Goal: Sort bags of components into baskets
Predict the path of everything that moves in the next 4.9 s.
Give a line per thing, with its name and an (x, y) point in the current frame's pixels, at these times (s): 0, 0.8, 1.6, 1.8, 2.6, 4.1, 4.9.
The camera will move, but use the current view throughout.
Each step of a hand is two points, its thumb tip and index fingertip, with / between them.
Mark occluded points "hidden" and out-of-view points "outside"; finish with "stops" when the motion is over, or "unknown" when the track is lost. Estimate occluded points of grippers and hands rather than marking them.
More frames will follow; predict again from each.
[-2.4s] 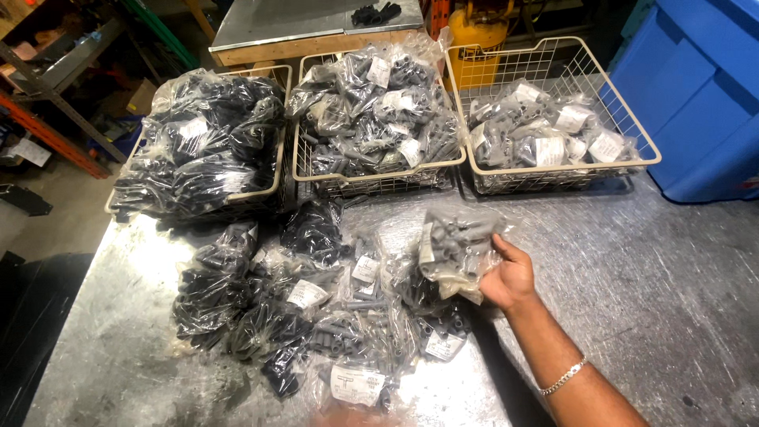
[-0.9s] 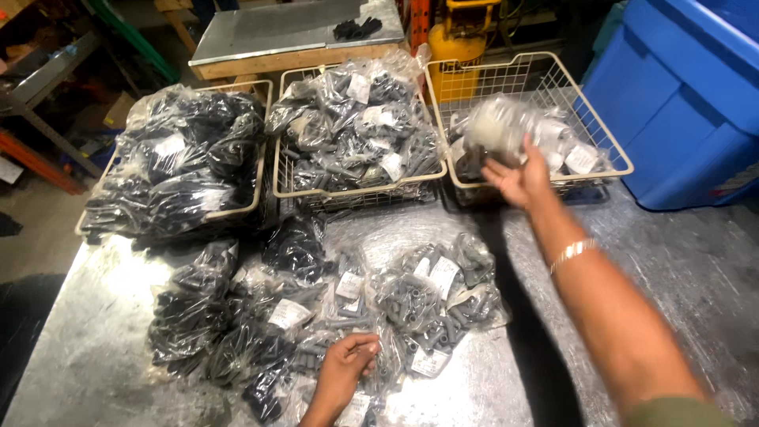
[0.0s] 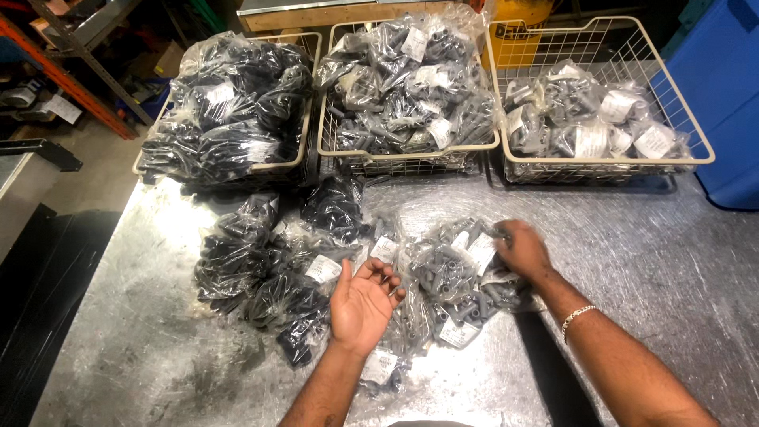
clear bag of grey parts: (505, 242) (497, 225) (404, 252) (413, 254) (414, 250) (607, 73) (607, 73)
labelled bag of grey tubes: (471, 246) (471, 246) (471, 246) (471, 246) (471, 246) (471, 246) (504, 242)
left hand: (342, 262)/(377, 267) (396, 267)/(411, 267) (422, 278)/(383, 226) (435, 290)/(391, 223) (397, 261)/(380, 238) (395, 305)/(397, 295) (404, 307)/(406, 298)
right hand: (496, 241)/(495, 229) (516, 228)/(521, 218) (441, 268)/(428, 246) (430, 263)/(428, 249) (437, 266)/(439, 249) (537, 168)/(532, 169) (505, 243)/(516, 229)

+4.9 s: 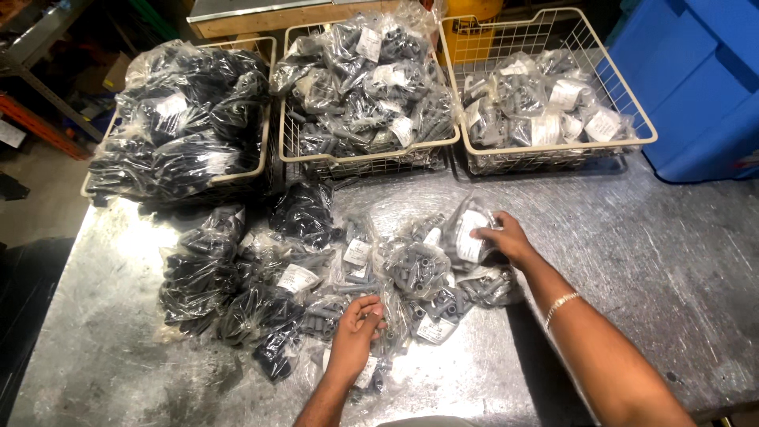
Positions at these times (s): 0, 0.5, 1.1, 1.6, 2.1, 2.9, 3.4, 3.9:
labelled bag of grey tubes: (471, 235) (428, 244) (348, 236) (307, 127) stops
small bag of grey parts: hidden hidden (431, 234) (431, 234) (431, 234) (460, 224) (431, 249) (415, 254)
left hand: (378, 310)/(381, 300) (396, 275)/(387, 257) (339, 243)/(337, 249) (308, 143)/(286, 142) (372, 303)/(365, 282) (363, 321)/(359, 308) (410, 268)/(401, 255) (404, 280)/(401, 268)
right hand: (473, 236)/(483, 221) (438, 235)/(455, 226) (424, 274)/(429, 246) (451, 264)/(451, 252) (455, 250)/(451, 241) (479, 227)/(492, 225) (447, 257)/(445, 236) (442, 254)/(433, 234)

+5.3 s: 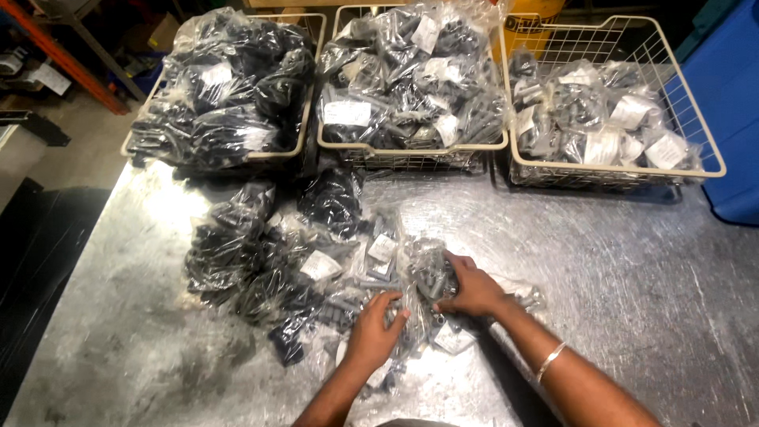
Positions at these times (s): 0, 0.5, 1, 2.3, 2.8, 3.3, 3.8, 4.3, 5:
clear bag of grey fittings: (432, 273) (462, 247) (433, 254) (589, 67) stops
large bag of black parts: (225, 249) (225, 249) (225, 249) (225, 249) (234, 259) (245, 260) (255, 261) (323, 263) (297, 291)
left hand: (406, 312)/(402, 296) (398, 319)/(394, 301) (402, 292)/(395, 271) (356, 281)/(359, 275) (227, 245)/(204, 237) (216, 240)/(210, 238) (172, 245)/(191, 228) (245, 272)/(268, 265) (226, 314)/(276, 295)
right hand: (437, 302)/(445, 247) (474, 260)/(470, 249) (444, 273)/(442, 254) (491, 179)/(482, 187) (452, 252)/(450, 246) (394, 278)/(393, 272) (319, 272)/(312, 279) (317, 279)/(334, 248) (311, 283)/(318, 256)

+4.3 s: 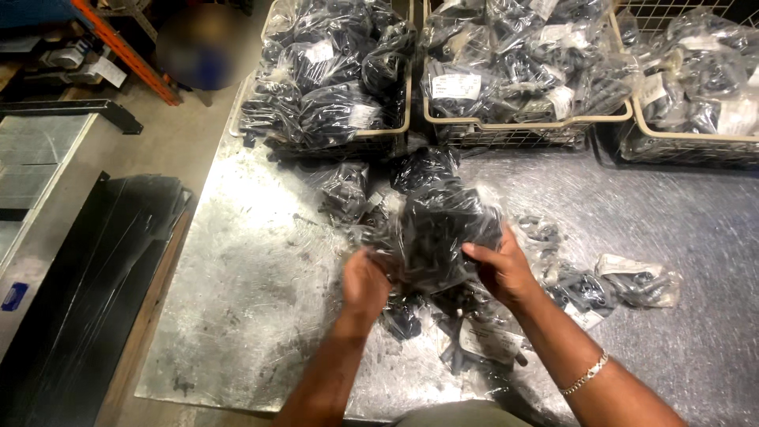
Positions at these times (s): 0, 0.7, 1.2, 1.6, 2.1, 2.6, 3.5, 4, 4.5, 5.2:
large bag of black parts: (441, 237) (430, 263) (367, 121) (334, 33) (325, 51) stops
small bag of dark grey parts: hidden hidden hidden (348, 190) (348, 190) (351, 211) (484, 254) (641, 138) (705, 71) hidden
labelled bag of grey pins: (638, 282) (638, 282) (638, 282) (638, 282) (638, 282) (638, 282) (638, 282) (638, 282) (638, 282) (618, 281)
left hand: (365, 246)/(386, 239) (395, 280)/(432, 264) (341, 147)/(347, 128) (297, 39)/(310, 65) (329, 165)/(317, 162) (329, 199)/(330, 199) (464, 272)/(473, 262) (478, 356)/(458, 318) (476, 332)/(462, 320) (480, 304)/(474, 294)
right hand: (462, 249)/(473, 218) (455, 254)/(454, 227) (470, 231)/(479, 203) (516, 253)/(515, 240) (476, 256)/(471, 249) (477, 282)/(469, 275) (501, 264)/(516, 259) (661, 156)/(663, 154) (647, 87)/(647, 86) (617, 308)/(630, 264)

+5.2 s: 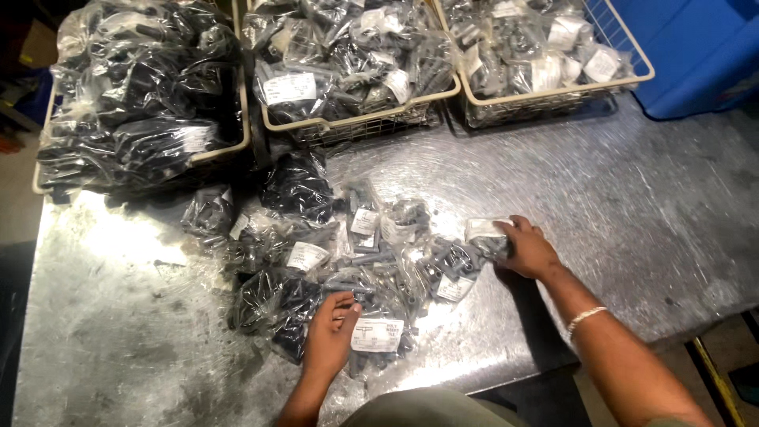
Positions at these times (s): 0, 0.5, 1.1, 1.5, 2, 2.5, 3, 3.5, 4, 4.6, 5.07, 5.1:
labelled bag of grey pins: (490, 240) (443, 224) (345, 270) (344, 259) (386, 262) (438, 201) hidden hidden hidden hidden hidden hidden
small labelled bag of grey parts: (406, 221) (406, 221) (406, 221) (406, 221) (406, 221) (406, 221) (406, 221) (409, 223) (401, 221) (373, 241) (464, 104) (472, 78)
left hand: (357, 306)/(354, 296) (365, 296)/(366, 282) (315, 270)/(318, 269) (306, 279)/(316, 272) (364, 304)/(360, 297) (363, 319)/(357, 312) (370, 329)/(361, 318) (372, 317)/(365, 308) (380, 284)/(358, 250) (367, 279)/(344, 248) (384, 340)/(376, 309) (383, 341)/(377, 311)
right hand: (493, 264)/(496, 222) (451, 239)/(457, 214) (391, 281)/(372, 267) (367, 287)/(368, 244) (394, 252)/(394, 247) (442, 194)/(448, 187) (458, 91)/(457, 89) (418, 217)/(424, 221) (425, 222)/(417, 215) (393, 253)/(395, 234) (478, 117)/(469, 109) (493, 88)/(480, 86)

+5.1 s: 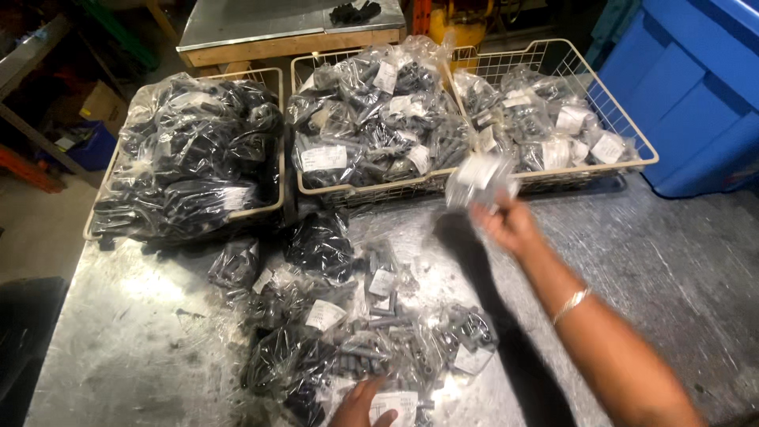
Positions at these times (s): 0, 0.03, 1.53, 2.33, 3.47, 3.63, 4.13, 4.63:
small labelled bag of grey parts: (480, 181) (488, 160) hidden hidden hidden hidden hidden hidden
labelled bag of grey connectors: (467, 340) (467, 340) (483, 344) (393, 315) (368, 347) (363, 289) (326, 106) (340, 119)
left hand: (396, 412)/(389, 377) (395, 413)/(390, 379) (375, 386)/(373, 373) (367, 320)/(368, 310) (352, 351)/(355, 338) (338, 340)/(336, 319) (370, 371)/(369, 357) (360, 360)/(361, 347)
right hand: (494, 194)/(484, 185) (507, 170)/(495, 166) (484, 350)/(492, 294) (405, 321)/(421, 282) (378, 348)/(380, 339) (376, 290)/(371, 284) (332, 103)/(376, 107) (378, 247)/(382, 233)

